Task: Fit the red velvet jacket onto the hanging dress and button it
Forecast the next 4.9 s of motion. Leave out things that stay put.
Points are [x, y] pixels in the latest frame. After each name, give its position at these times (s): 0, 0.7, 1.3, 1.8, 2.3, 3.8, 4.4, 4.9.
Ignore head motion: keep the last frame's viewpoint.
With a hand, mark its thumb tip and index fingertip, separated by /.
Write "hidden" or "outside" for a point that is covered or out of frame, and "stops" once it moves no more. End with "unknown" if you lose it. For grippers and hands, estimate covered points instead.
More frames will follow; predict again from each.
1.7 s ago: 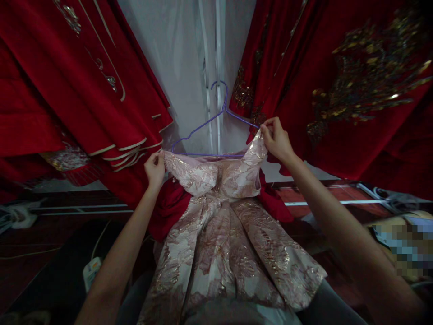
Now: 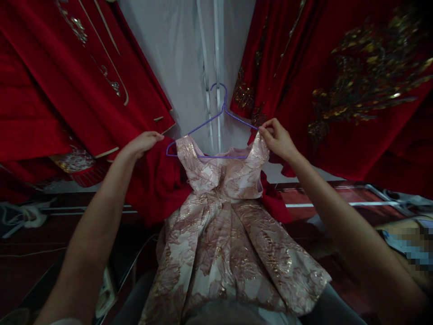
red velvet jacket: [161, 181] [190, 177] [202, 171] [213, 163] [221, 168] [222, 174] stops
left hand: [167, 135]/[164, 141] [209, 132]/[207, 135] [207, 127]/[200, 132] [206, 145]/[195, 126] [218, 144]/[202, 131] [207, 163]/[204, 159] [217, 163]/[216, 161] [221, 165]/[222, 161]

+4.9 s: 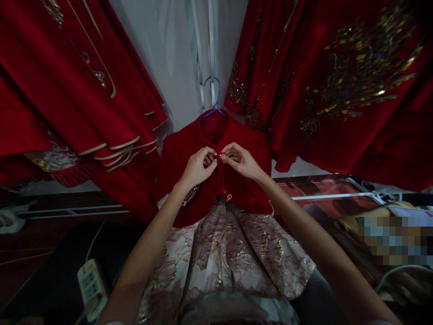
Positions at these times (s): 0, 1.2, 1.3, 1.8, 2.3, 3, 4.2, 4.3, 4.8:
left hand: [215, 161]/[217, 157] [214, 153]/[218, 151] [215, 152]/[219, 151] [221, 157]/[223, 152] [220, 155]/[222, 152] [221, 156]/[223, 153] [216, 174]/[219, 168] [216, 176]/[220, 166] [194, 171]/[196, 167]
right hand: [222, 158]/[223, 154] [229, 152]/[233, 150] [228, 153]/[231, 150] [225, 153]/[227, 150] [225, 152]/[226, 149] [223, 154]/[225, 150] [226, 177]/[232, 171] [225, 178]/[231, 172] [215, 189]/[218, 177]

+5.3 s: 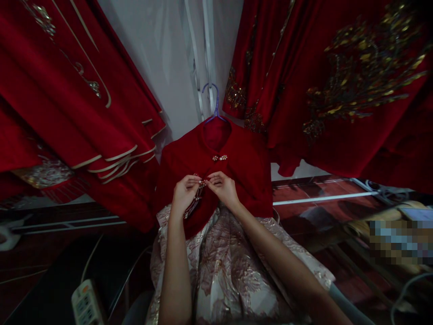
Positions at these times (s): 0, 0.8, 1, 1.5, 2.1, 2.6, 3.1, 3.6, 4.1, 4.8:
left hand: [200, 183]/[200, 180] [202, 183]/[202, 178] [202, 183]/[201, 180] [199, 195]/[203, 192] [203, 204]/[204, 198] [211, 209]/[212, 206] [212, 205]/[212, 205] [212, 204]/[212, 204] [213, 208]/[210, 203] [217, 197]/[213, 190]
right hand: [207, 182]/[209, 179] [207, 180]/[207, 176] [207, 179]/[206, 177] [223, 191]/[220, 190] [228, 204]/[228, 200] [217, 204]/[221, 201] [217, 204]/[216, 200] [218, 203]/[216, 203] [231, 183]/[230, 183] [218, 204]/[219, 200]

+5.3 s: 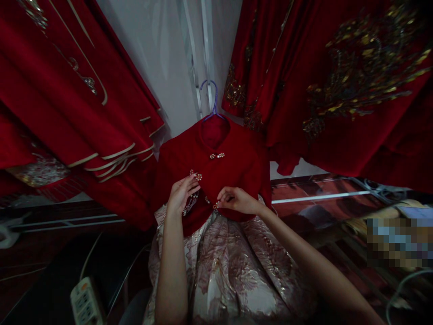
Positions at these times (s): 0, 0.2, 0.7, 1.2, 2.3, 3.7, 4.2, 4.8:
pink and gold brocade dress: [221, 237] [221, 237] [221, 237] [221, 237] [221, 237] [221, 237] [226, 237] [226, 249]
red velvet jacket: [214, 172] [213, 171] [217, 172] [220, 173] [213, 178] [172, 217] [168, 227] [168, 227]
left hand: [194, 176]/[197, 176] [197, 176]/[197, 176] [214, 170]/[214, 168] [222, 160]/[220, 156] [201, 153]/[199, 137] unknown
right hand: [218, 206]/[218, 201] [217, 207]/[217, 202] [234, 215]/[232, 209] [244, 209]/[243, 207] [224, 146]/[243, 125] [268, 169]/[268, 166] [279, 139]/[272, 136] [268, 173]/[266, 175]

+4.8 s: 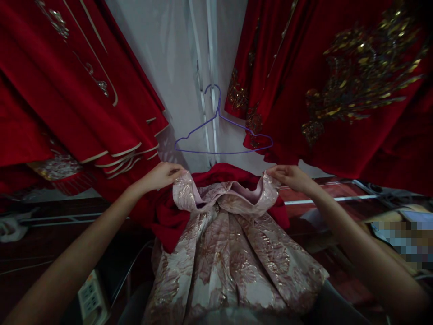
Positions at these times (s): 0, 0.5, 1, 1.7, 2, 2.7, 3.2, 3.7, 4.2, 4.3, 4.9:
pink and gold brocade dress: [226, 242] [227, 237] [225, 237] [225, 233] [225, 234] [224, 235] [225, 234] [225, 234] [225, 233] [226, 233] [223, 233]
red velvet jacket: [173, 217] [173, 217] [173, 217] [173, 217] [173, 217] [173, 217] [173, 217] [171, 211] [162, 180] [181, 174] [195, 171]
left hand: [185, 173]/[186, 175] [221, 168]/[221, 170] [220, 173]/[221, 175] [181, 151]/[183, 152] [160, 159]/[162, 160] [160, 156]/[163, 156] [179, 140]/[181, 140] [178, 180]/[176, 179] [168, 129]/[165, 128] [192, 125]/[189, 120] [196, 142]/[197, 143]
right hand: [268, 172]/[266, 175] [265, 156]/[264, 158] [280, 148]/[279, 149] [255, 131]/[257, 134] stops

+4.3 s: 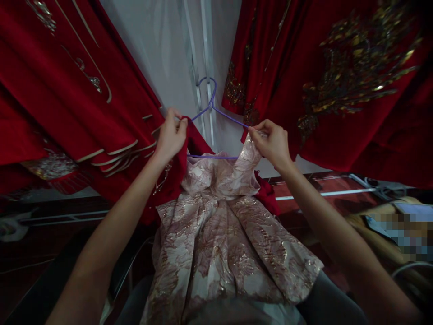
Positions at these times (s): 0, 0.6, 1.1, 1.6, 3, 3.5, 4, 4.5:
red velvet jacket: [173, 170] [190, 167] [202, 148] [210, 149] [211, 170] stops
left hand: [188, 121]/[185, 117] [193, 138]/[194, 139] [192, 140]/[190, 139] [200, 144]/[198, 143] [215, 160]/[211, 154] stops

